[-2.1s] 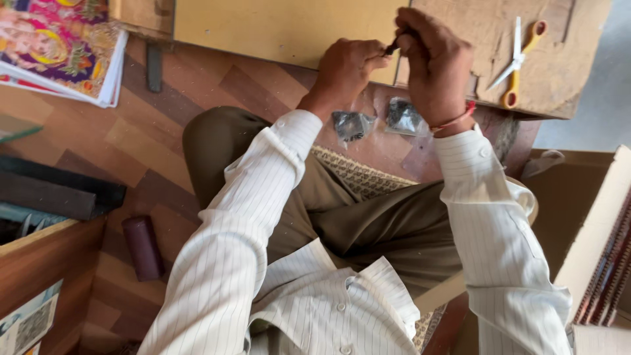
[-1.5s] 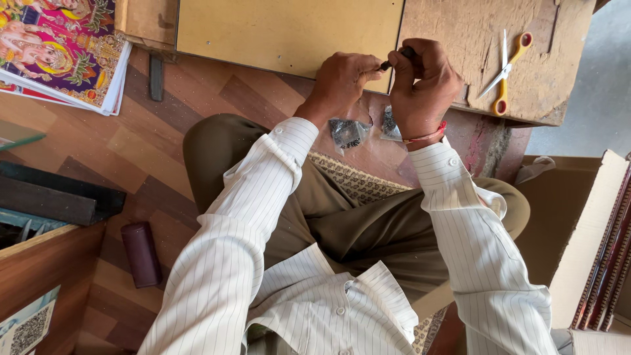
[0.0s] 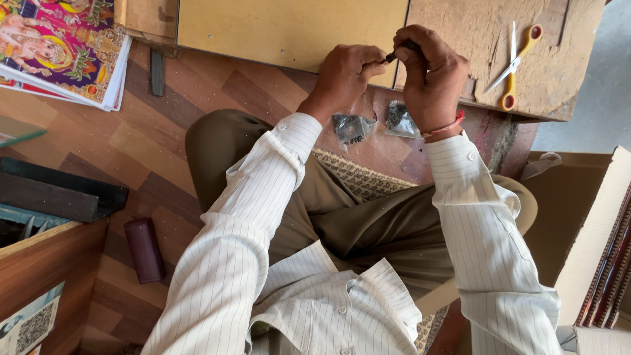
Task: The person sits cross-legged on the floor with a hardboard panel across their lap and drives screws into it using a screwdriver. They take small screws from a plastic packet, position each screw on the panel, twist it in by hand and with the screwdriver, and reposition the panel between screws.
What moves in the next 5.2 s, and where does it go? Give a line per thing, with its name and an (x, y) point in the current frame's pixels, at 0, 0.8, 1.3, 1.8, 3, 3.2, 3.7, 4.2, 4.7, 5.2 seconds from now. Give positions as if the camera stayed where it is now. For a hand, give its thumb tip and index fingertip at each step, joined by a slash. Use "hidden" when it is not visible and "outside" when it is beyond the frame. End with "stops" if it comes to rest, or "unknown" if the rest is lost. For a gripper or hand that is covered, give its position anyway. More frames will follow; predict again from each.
tan hardboard panel with dark edging: (291, 32) (291, 32) (296, 2) (329, 15) (365, 51) (363, 58) (366, 51) stops
black-handled screwdriver: (395, 54) (398, 52) hidden hidden hidden (392, 155) (391, 154) (391, 147) (378, 144) (388, 124)
left hand: (386, 66)/(384, 61) (388, 65)/(382, 64) (314, 74)/(318, 83) (319, 89)/(315, 94) (345, 62)/(341, 43) (352, 84)/(354, 71) (354, 86)/(356, 71) (355, 100)/(359, 88) (366, 107)/(375, 95) (361, 102)/(369, 92)
right hand: (401, 43)/(401, 31) (400, 43)/(407, 40) (423, 42)/(418, 46) (414, 80)/(413, 83) (383, 134)/(383, 133) (356, 145)/(355, 144) (359, 145)/(360, 140) (376, 129)/(375, 130) (378, 112)/(373, 115) (372, 109)/(364, 109)

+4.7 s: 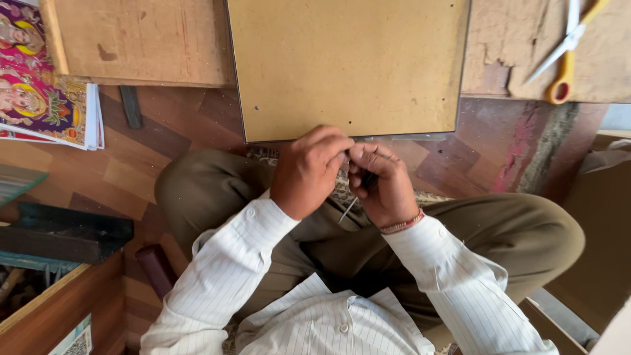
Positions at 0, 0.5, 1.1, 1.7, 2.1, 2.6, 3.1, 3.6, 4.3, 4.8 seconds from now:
tan hardboard panel with dark edging: (348, 59) (348, 59) (367, 69) (359, 92) (348, 90) (356, 93) (359, 88) (358, 84) (370, 81) (369, 83)
black-handled screwdriver: (363, 189) (374, 167) (391, 167) (400, 198) (392, 200) (398, 199) (404, 196) (402, 202) (410, 205) (409, 206)
small metal screw: hidden (344, 143) (277, 70) (306, 98) (297, 111) (293, 105) (293, 107) (311, 130) (313, 129) (306, 125)
left hand: (341, 153)/(349, 139) (336, 145)/(343, 134) (278, 76)/(272, 67) (308, 103)/(303, 99) (300, 116)/(295, 113) (297, 110)/(292, 109) (296, 115)/(292, 109) (314, 136)/(309, 131) (313, 137)/(313, 134) (305, 132)/(305, 129)
right hand: (362, 149)/(357, 152) (352, 149)/(343, 147) (400, 130)/(400, 136) (393, 171)/(395, 177) (384, 172)/(387, 174) (389, 170)/(390, 171) (389, 169)/(394, 168) (388, 171)/(392, 173) (389, 181)/(395, 176) (392, 182)/(393, 179)

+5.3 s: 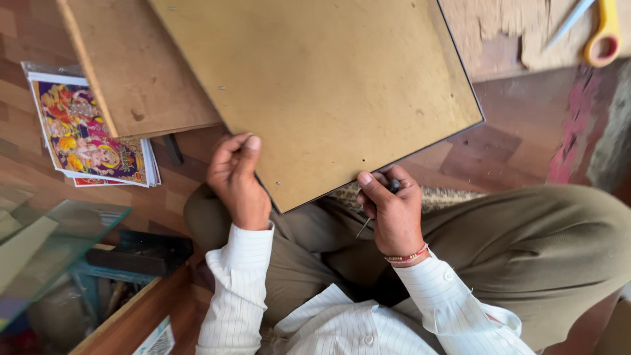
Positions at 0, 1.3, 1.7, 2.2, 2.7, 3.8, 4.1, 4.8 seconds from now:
black-handled screwdriver: (382, 203) (382, 183) (383, 187) (382, 183) (385, 182) (356, 187) (349, 188) (335, 190)
small metal screw: (249, 135) (342, 133) (344, 132) (343, 135) (347, 131) (336, 148) (331, 145) (327, 147)
left hand: (254, 142)/(250, 140) (340, 134)/(336, 134) (340, 133)/(337, 131) (337, 133)/(341, 132) (341, 130)/(340, 129) (332, 144)/(328, 146) (328, 142)/(325, 146) (323, 140)/(322, 146)
right hand: (363, 174)/(366, 175) (364, 152)/(366, 145) (366, 149)/(367, 143) (369, 148)/(370, 142) (370, 149)/(370, 143) (365, 192)/(372, 181) (354, 196)/(359, 189) (342, 197)/(341, 201)

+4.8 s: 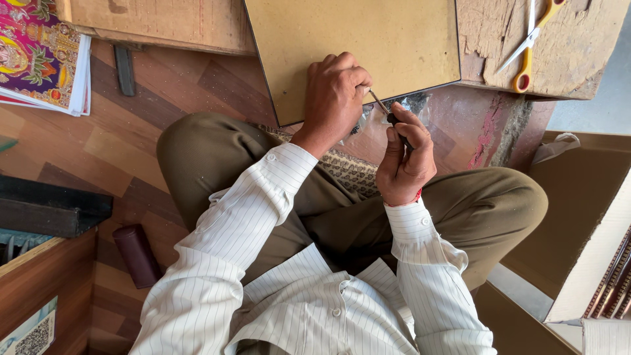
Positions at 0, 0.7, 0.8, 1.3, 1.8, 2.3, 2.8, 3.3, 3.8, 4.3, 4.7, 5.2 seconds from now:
black-handled screwdriver: (392, 118) (394, 121) (393, 123) (385, 117) (389, 110) (384, 106) (383, 112) (387, 119) (387, 108) (383, 117) (382, 127) (385, 121)
left hand: (367, 83)/(366, 88) (367, 83)/(366, 88) (369, 84)/(366, 88) (363, 87)/(364, 87) (355, 84)/(365, 91) (352, 95)/(361, 91) (346, 87)/(355, 93) (347, 88)/(355, 91) (344, 89)/(356, 91) (347, 86)/(356, 89) (345, 79)/(353, 88) (345, 57)/(343, 50)
right hand: (394, 127)/(399, 126) (388, 120)/(405, 123) (384, 123)/(399, 126) (383, 129)/(388, 117) (392, 108)/(391, 116) (382, 102)/(380, 102) (382, 117)/(386, 113) (386, 103)/(381, 113) (392, 100)/(386, 104) (378, 117)/(383, 108) (377, 128)/(380, 113) (377, 131)/(381, 110)

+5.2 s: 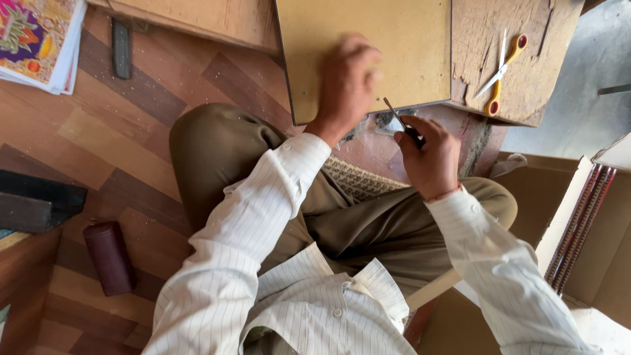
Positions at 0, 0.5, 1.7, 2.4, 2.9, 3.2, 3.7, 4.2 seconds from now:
black-handled screwdriver: (406, 126) (427, 125) (427, 121) (431, 115) (427, 105) (428, 106) (433, 107) (423, 103)
small metal screw: (385, 99) (385, 99) (402, 101) (402, 96) stops
left hand: (373, 66)/(375, 59) (340, 68)/(316, 31) (386, 98)/(397, 86) (384, 93)/(393, 93) (385, 89)/(392, 91) (390, 94)/(392, 91) (385, 87)/(391, 90) (384, 89)/(388, 90)
right hand: (398, 135)/(404, 116) (424, 130)/(425, 116) (425, 127)/(424, 115) (432, 110)/(421, 112) (428, 114)/(429, 110) (421, 104)/(428, 103) (424, 106)/(423, 107) (424, 118)/(423, 111)

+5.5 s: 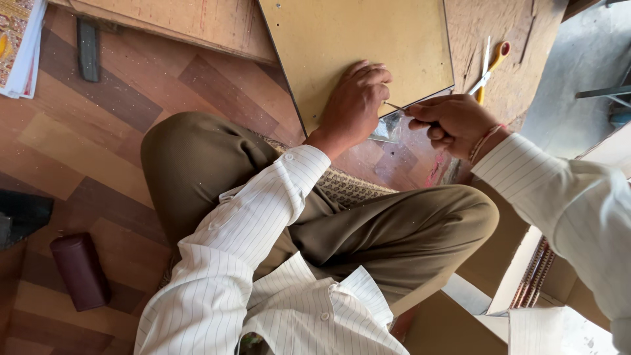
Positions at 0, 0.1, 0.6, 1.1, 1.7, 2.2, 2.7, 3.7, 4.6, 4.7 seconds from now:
left hand: (370, 92)/(383, 97) (370, 91)/(383, 96) (367, 99)/(381, 101) (367, 96)/(381, 98) (366, 96)/(387, 86) (382, 102)/(385, 104) (406, 104)/(405, 105) (409, 109)/(408, 105) (415, 107)/(414, 105) (414, 106)/(413, 104)
right hand: (412, 110)/(408, 109) (410, 124)/(408, 114) (405, 116)/(408, 112) (412, 118)/(409, 112) (408, 118)/(410, 113) (393, 115)/(405, 104) (426, 123)/(427, 118) (420, 102)/(421, 106) (413, 109)/(419, 101) (412, 110)/(419, 99)

